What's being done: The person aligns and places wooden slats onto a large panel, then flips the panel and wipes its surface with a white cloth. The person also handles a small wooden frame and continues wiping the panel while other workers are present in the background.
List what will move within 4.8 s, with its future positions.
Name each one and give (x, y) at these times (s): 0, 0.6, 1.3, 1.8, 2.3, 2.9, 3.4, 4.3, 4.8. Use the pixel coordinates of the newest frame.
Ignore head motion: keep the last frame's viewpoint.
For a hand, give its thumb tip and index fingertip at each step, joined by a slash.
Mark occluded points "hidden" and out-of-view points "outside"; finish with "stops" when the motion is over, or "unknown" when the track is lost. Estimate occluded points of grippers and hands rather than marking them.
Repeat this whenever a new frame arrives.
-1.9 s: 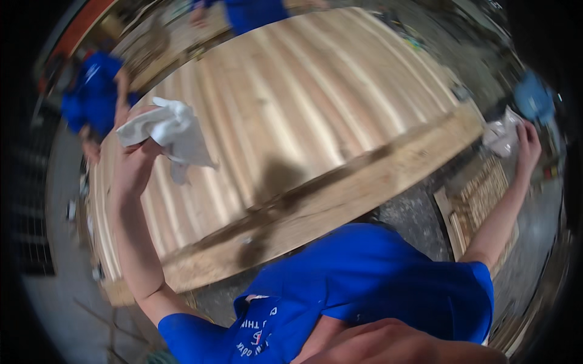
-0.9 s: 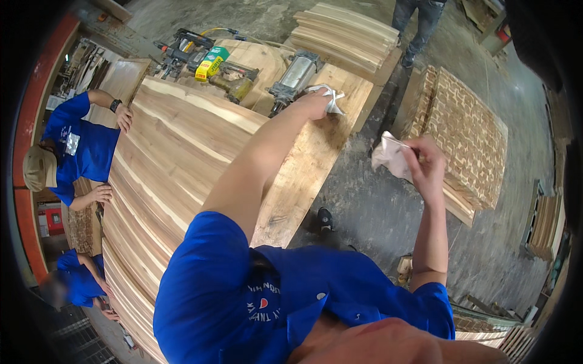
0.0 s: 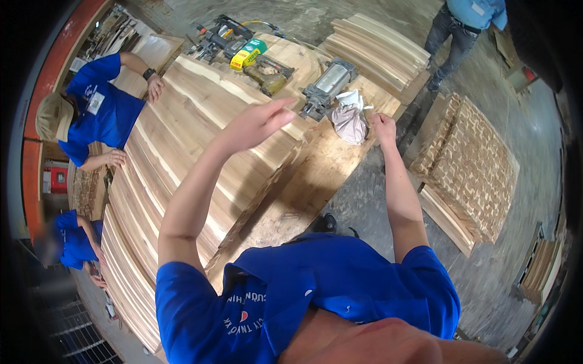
left hand: (291, 114)/(294, 99) (232, 249)/(226, 234) (242, 274)/(239, 272) (252, 276)/(249, 272) (255, 283)/(253, 279) (260, 279)/(256, 273) (262, 288)/(260, 287) (219, 301)/(222, 307) (221, 302)/(223, 307)
right hand: (372, 114)/(373, 118) (366, 127)/(372, 127) (372, 95)/(374, 95) (378, 104)/(379, 104) (367, 101)/(374, 102) (373, 109)/(377, 104) (340, 152)/(342, 153) (302, 181)/(305, 171) (308, 180)/(308, 170)

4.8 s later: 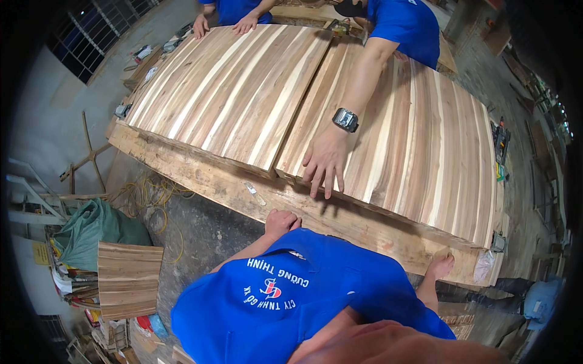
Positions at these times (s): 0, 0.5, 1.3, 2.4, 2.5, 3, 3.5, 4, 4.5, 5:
left hand: (299, 219)/(293, 223) (300, 217)/(292, 223) (299, 217)/(290, 223) (301, 221)/(292, 225) (327, 227)/(320, 228) (421, 310)/(422, 310) (419, 335)/(417, 335) (428, 326)/(427, 321) (423, 333)/(423, 326) (438, 329)/(436, 324)
right hand: (445, 256)/(451, 252) (446, 256)/(451, 252) (445, 257)/(453, 251) (441, 254)/(447, 252) (441, 257)/(448, 255) (397, 330)/(400, 328) (394, 357)/(389, 353) (409, 351)/(399, 348) (408, 346)/(404, 343) (423, 343)/(420, 341)

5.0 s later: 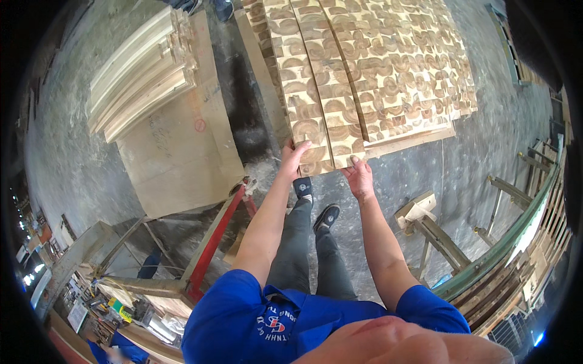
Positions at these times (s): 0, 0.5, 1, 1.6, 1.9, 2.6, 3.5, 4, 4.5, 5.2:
patterned wooden slat: (295, 69) (294, 93) (299, 94) (298, 96) (295, 91) (291, 212) outside (260, 361) stops
patterned wooden slat: (330, 66) (337, 95) (344, 103) (341, 100) (341, 99) (383, 190) (392, 257) (330, 343) outside outside
left hand: (311, 142)/(304, 135) (309, 168)/(298, 162) (315, 170)/(297, 164) (315, 118)/(284, 103) (310, 107)/(288, 98) (290, 277)/(273, 244) outside outside outside outside
right hand: (355, 157)/(352, 152) (357, 182)/(359, 177) (349, 184)/(365, 175) (335, 124)/(352, 113) (337, 147)/(354, 138) (385, 233)/(387, 220) (366, 338)/(373, 327) outside outside outside

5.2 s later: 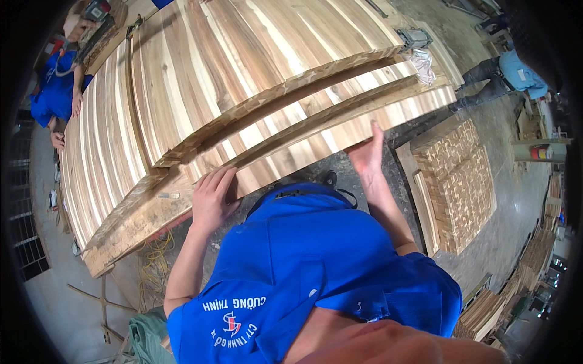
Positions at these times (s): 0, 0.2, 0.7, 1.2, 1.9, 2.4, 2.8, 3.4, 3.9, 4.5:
patterned wooden slat: (346, 134) (321, 134) (312, 136) (312, 140) (302, 149) (303, 158) (302, 156) (309, 149) stops
left hand: (236, 200)/(235, 169) (224, 200)/(218, 169) (225, 188)/(189, 172) (196, 185)/(195, 182) (188, 186)/(191, 182) (189, 191)/(194, 192) (184, 186)/(190, 192) (182, 184)/(187, 193) (178, 185)/(183, 195) (180, 179)/(181, 192)
right hand: (377, 123)/(360, 117) (349, 120)/(342, 122) (353, 126)/(348, 124) (413, 74)/(419, 75) (413, 70)/(416, 75) (412, 70)/(418, 78) (411, 64)/(415, 73) stops

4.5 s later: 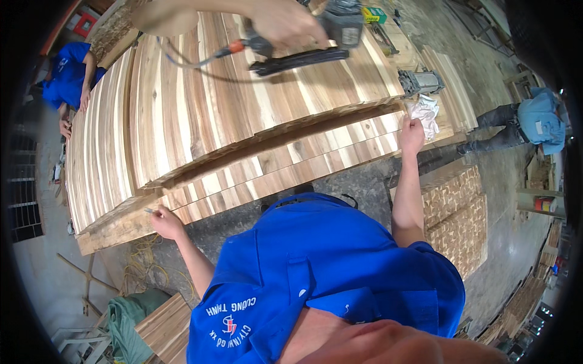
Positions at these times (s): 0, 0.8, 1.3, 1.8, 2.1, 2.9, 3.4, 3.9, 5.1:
left hand: (161, 203)/(161, 213) (230, 211)/(225, 177) stops

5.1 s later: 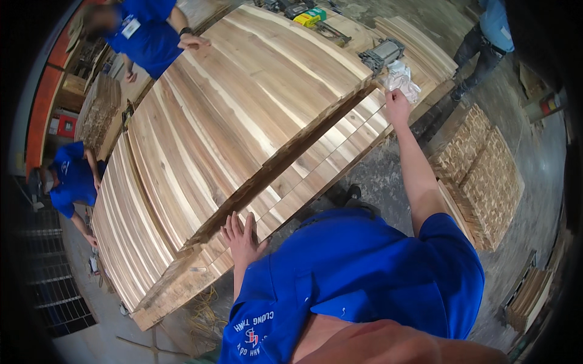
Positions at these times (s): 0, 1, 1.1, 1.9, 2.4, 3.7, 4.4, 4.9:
patterned wooden slat: (303, 167) (268, 194) (269, 194) (270, 190) (279, 193) stops
patterned wooden slat: (316, 181) (284, 211) (284, 210) (284, 208) (291, 213) (297, 201) stops
left hand: (267, 241)/(250, 214) (344, 171)/(338, 136) (344, 171)/(338, 136) (345, 171)/(338, 136) (352, 164)/(339, 135) (215, 212)/(223, 210) (181, 244)/(192, 230) (178, 295)/(180, 288)
right hand: (387, 91)/(390, 96) (413, 94)/(417, 93) (414, 94)/(417, 93) (407, 87)/(408, 85) (403, 82)/(398, 77) (327, 105)/(319, 113) (317, 105)/(308, 106) (302, 119)/(318, 117)

